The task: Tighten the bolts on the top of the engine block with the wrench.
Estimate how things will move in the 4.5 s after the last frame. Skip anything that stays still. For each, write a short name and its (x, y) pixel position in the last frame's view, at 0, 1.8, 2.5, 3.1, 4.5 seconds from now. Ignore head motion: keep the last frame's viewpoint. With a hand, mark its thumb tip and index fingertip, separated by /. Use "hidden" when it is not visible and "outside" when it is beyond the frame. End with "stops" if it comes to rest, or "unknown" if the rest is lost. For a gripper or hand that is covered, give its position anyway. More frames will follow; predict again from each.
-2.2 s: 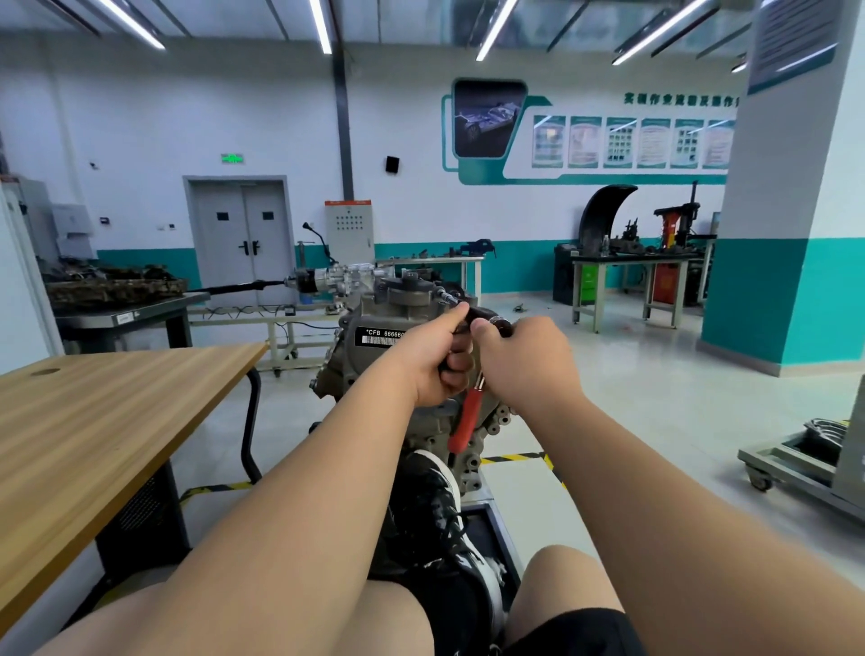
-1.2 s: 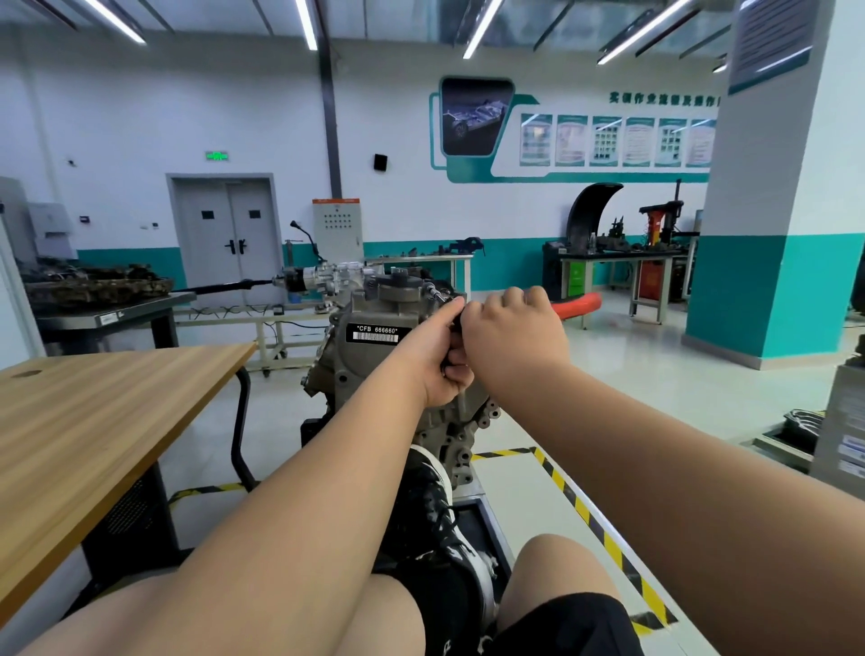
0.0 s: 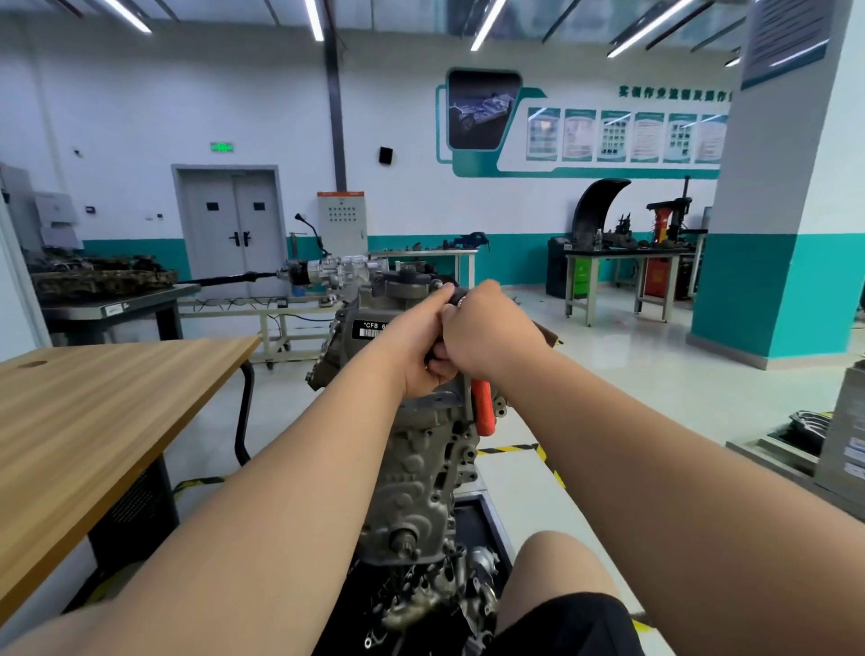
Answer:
red-handled ratchet wrench: (481, 387) hidden hidden hidden (541, 339)
left hand: (457, 289)/(458, 318) (463, 301)/(459, 328) (453, 305)/(450, 326) (443, 307)/(441, 326) (441, 326)/(446, 345)
right hand: (450, 317)/(467, 311) (460, 324)/(465, 284) (434, 332)/(443, 304) (443, 323)/(454, 279) (461, 318)/(452, 315)

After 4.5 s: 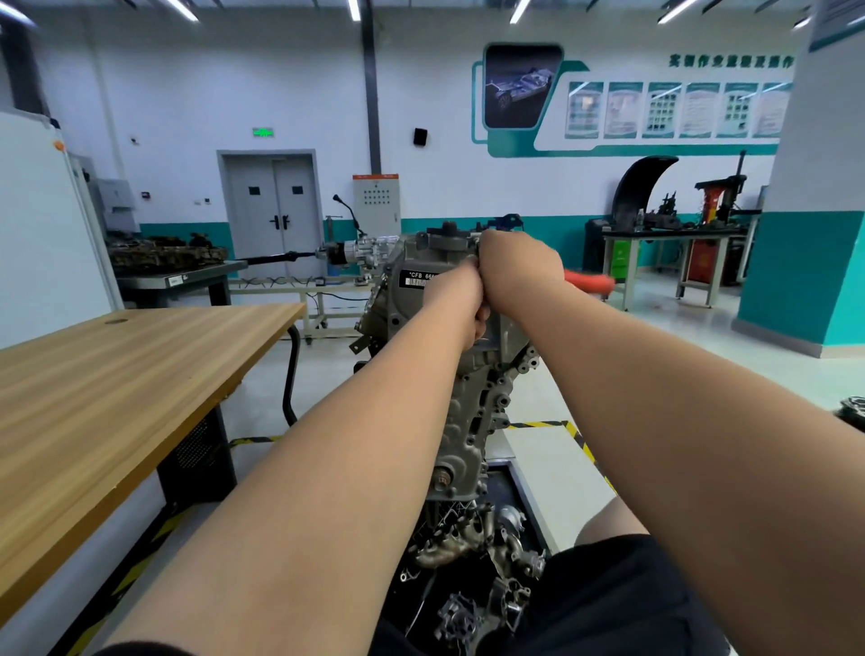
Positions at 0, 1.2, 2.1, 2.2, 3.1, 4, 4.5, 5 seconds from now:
red-handled ratchet wrench: (570, 279) (594, 282) (574, 221) (571, 213) (524, 191) (479, 205) (478, 214) (498, 216)
left hand: (479, 268)/(483, 285) (519, 259)/(522, 273) (494, 288)/(504, 290) (491, 278)/(501, 290) (527, 206)/(492, 246) (494, 217)/(493, 235) (491, 222)/(490, 239) (513, 221)/(503, 248)
right hand: (497, 260)/(489, 259) (528, 252)/(507, 291) unknown

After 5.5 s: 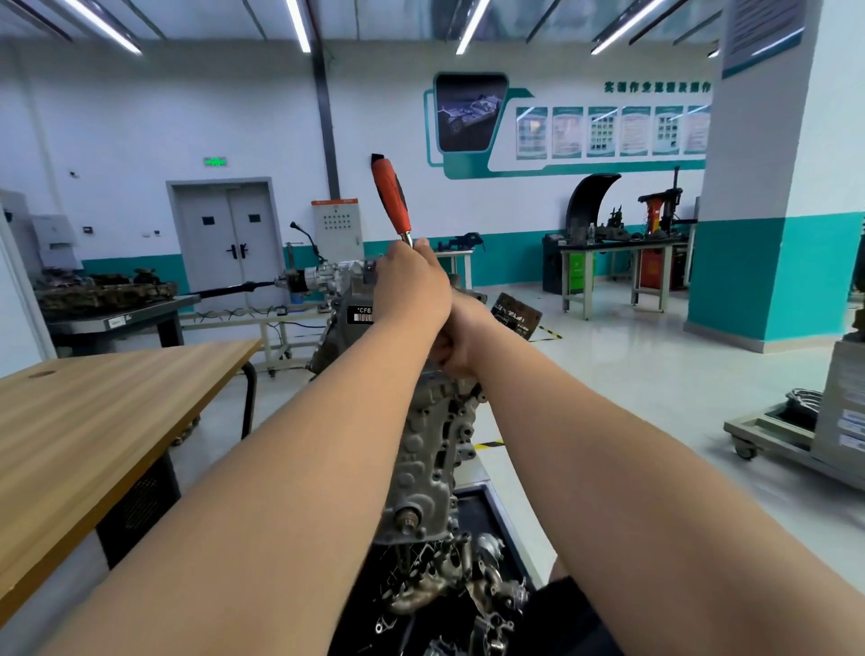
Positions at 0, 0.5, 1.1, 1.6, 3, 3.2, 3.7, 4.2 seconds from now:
red-handled ratchet wrench: (404, 231) (441, 244) (359, 261) (384, 256) (435, 255) (349, 287) (493, 278) (385, 263)
left hand: (421, 236)/(406, 250) (434, 296)/(441, 292) (415, 259)/(422, 264) (429, 273)/(439, 253) (442, 258)/(449, 247) (401, 261)/(409, 255) (458, 289)/(480, 287) (433, 255)/(432, 227)
right hand: (430, 290)/(439, 310) (455, 280)/(463, 294) (456, 241)/(468, 265) (447, 238)/(456, 264) (453, 252)/(453, 274) (454, 250)/(454, 276) (451, 245)/(448, 274) (445, 257)/(447, 281)

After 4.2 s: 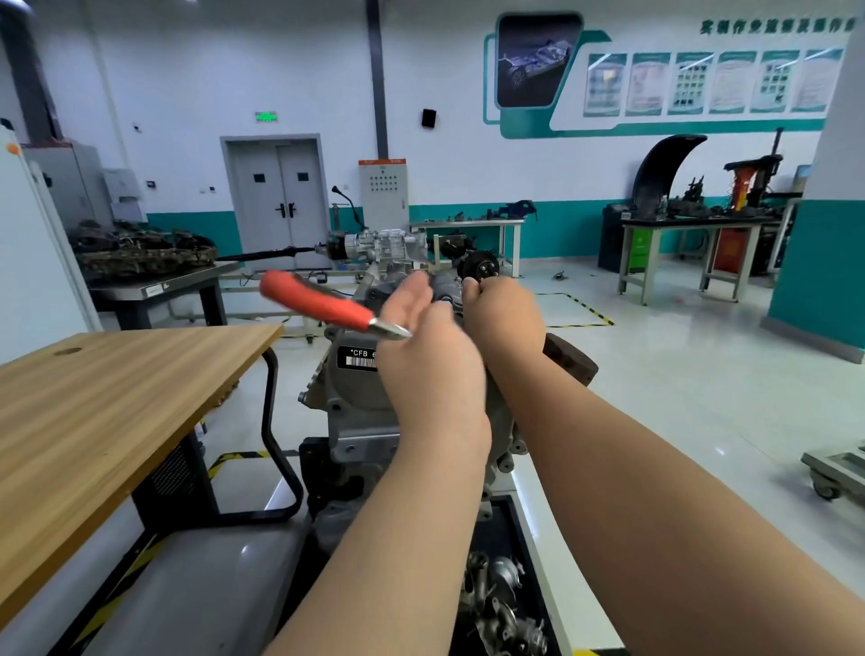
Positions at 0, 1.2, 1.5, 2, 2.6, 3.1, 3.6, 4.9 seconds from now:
red-handled ratchet wrench: (370, 322) (523, 348) (421, 304) (362, 305) (469, 255) (427, 297) (367, 366) (439, 327)
left hand: (444, 308)/(444, 271) (471, 351)/(512, 343) (455, 307)/(474, 271) (462, 310)/(426, 276) (463, 327)/(449, 303) (467, 320)/(444, 387) (470, 326)/(486, 353) (479, 358)/(455, 329)

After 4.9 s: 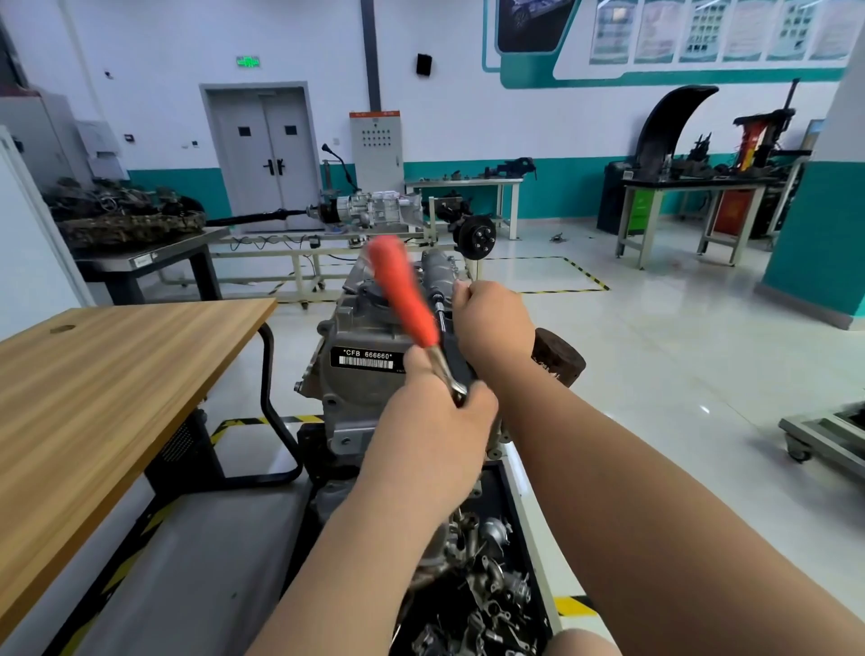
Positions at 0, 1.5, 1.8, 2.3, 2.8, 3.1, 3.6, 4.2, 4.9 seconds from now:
red-handled ratchet wrench: (430, 344) (331, 394) (405, 345) (342, 403) (426, 362) (436, 348) (350, 385) (383, 374) (475, 348)
left hand: (469, 375)/(446, 345) (408, 323)/(435, 352) (459, 362)/(409, 327) (394, 347)/(426, 335) (467, 373)/(448, 342) (475, 367)/(438, 346) (453, 356)/(455, 375) (471, 361)/(474, 373) (491, 381)/(465, 321)

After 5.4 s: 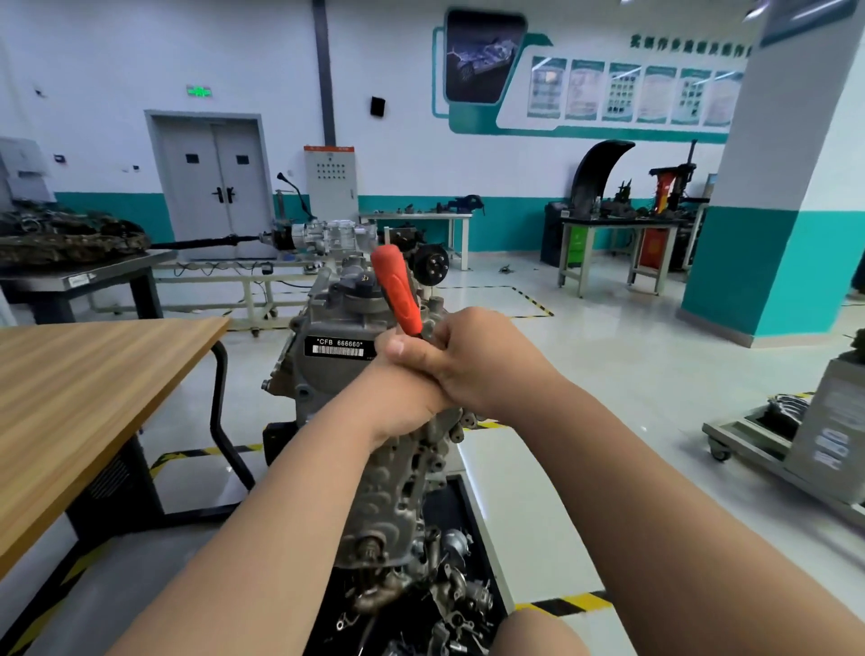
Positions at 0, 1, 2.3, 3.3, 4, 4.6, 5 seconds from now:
red-handled ratchet wrench: (412, 329) (399, 309) (402, 304) (414, 291) (483, 361) (359, 309) (483, 348)
left hand: (470, 388)/(462, 337) (423, 339)/(445, 366) (421, 321)/(439, 330) (390, 325)/(426, 334) (418, 303)/(406, 305) (366, 339)/(419, 350) (407, 297)/(417, 317)
right hand: (379, 343)/(450, 373) (373, 308)/(422, 336) (376, 301)/(414, 328) (377, 294)/(410, 324) (447, 334)/(430, 376) (347, 316)/(383, 328) (450, 333)/(437, 371)

